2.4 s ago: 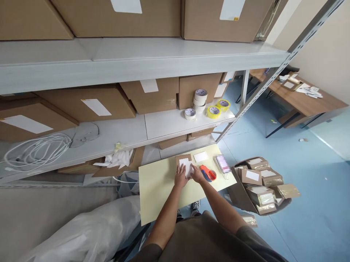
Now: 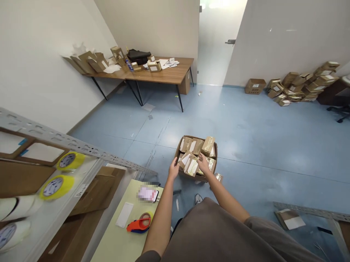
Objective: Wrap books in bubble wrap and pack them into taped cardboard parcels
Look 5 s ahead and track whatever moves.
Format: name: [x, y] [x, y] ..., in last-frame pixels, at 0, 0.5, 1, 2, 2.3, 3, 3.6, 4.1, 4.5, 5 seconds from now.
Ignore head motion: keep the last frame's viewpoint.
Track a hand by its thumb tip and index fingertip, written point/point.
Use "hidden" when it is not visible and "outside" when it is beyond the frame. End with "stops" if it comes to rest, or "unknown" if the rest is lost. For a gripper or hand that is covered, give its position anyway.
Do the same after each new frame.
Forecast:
orange and blue tape dispenser: [139, 224] [139, 224] [139, 224] [148, 220] [144, 223] outside outside outside outside outside
left hand: [179, 163]/[177, 157] [144, 189]/[140, 182] outside outside outside/[138, 261] outside unknown
right hand: [197, 160]/[199, 152] [157, 180]/[156, 173] outside/[79, 260] [150, 232]/[150, 224] [147, 229]/[148, 224] outside outside outside outside outside

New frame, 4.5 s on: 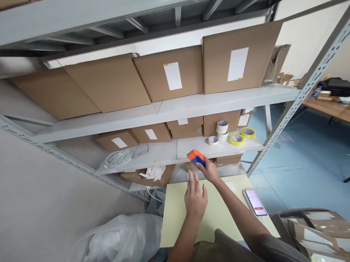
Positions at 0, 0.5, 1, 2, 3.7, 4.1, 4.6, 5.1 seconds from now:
orange and blue tape dispenser: [197, 158] [201, 150] [198, 148] [201, 148] stops
left hand: [204, 188]/[197, 174] [191, 184]/[192, 176] [181, 188]/[180, 178] outside outside outside outside outside/[132, 249]
right hand: [198, 163]/[201, 160] [202, 154]/[203, 151] [199, 151]/[199, 146] [162, 221]/[159, 211] outside unknown

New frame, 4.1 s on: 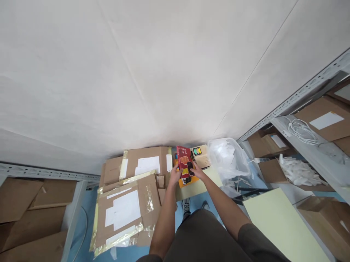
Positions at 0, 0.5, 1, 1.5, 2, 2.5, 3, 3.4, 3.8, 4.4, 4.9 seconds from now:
red book: [185, 162] [213, 167] outside outside outside outside outside outside outside [304, 224] [282, 214]
left hand: [185, 167]/[183, 161] [197, 176]/[193, 156] [311, 241]/[301, 205] outside outside outside outside outside outside [296, 216]/[292, 207] [280, 208]/[275, 202]

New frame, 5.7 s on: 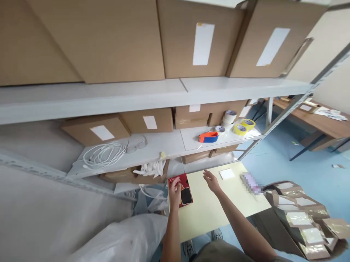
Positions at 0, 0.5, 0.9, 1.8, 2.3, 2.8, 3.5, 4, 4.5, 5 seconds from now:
orange and blue tape dispenser: [209, 137] [209, 137] [206, 137] [255, 178] [248, 190] [240, 190] [243, 191] stops
left hand: [180, 182]/[179, 178] [203, 163]/[200, 159] [199, 178]/[198, 173] [206, 180]/[205, 171] [222, 192]/[218, 183] [220, 210]/[214, 200] [199, 233]/[193, 219] outside outside outside
right hand: [204, 175]/[203, 171] [224, 153]/[221, 145] [211, 140]/[207, 137] [261, 185]/[259, 183] [254, 196]/[251, 194] [246, 196]/[241, 191] [218, 208]/[211, 197] [155, 255]/[147, 247] outside/[115, 261] outside

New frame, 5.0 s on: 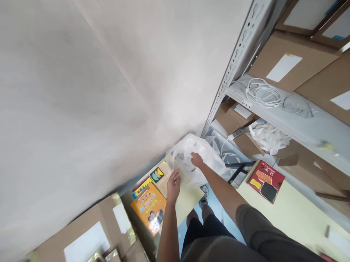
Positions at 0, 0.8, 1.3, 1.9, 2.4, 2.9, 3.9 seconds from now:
translucent bubble wrap sheet: [189, 162] [204, 168] [254, 199] [316, 251] [280, 218] [273, 212] [272, 216]
right hand: [192, 158]/[189, 153] [218, 173]/[216, 172] [302, 214]/[295, 197] outside [313, 246]/[313, 230] [330, 251]/[331, 246] unknown

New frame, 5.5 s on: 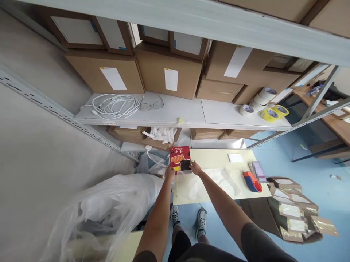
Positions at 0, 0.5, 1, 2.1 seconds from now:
red book: [180, 159] [194, 161] [191, 183] [214, 180]
translucent bubble wrap sheet: [207, 183] [207, 183] [207, 183] [221, 181]
left hand: [174, 167]/[174, 165] [183, 171]/[182, 167] [181, 192]/[178, 188] [216, 189]/[213, 183]

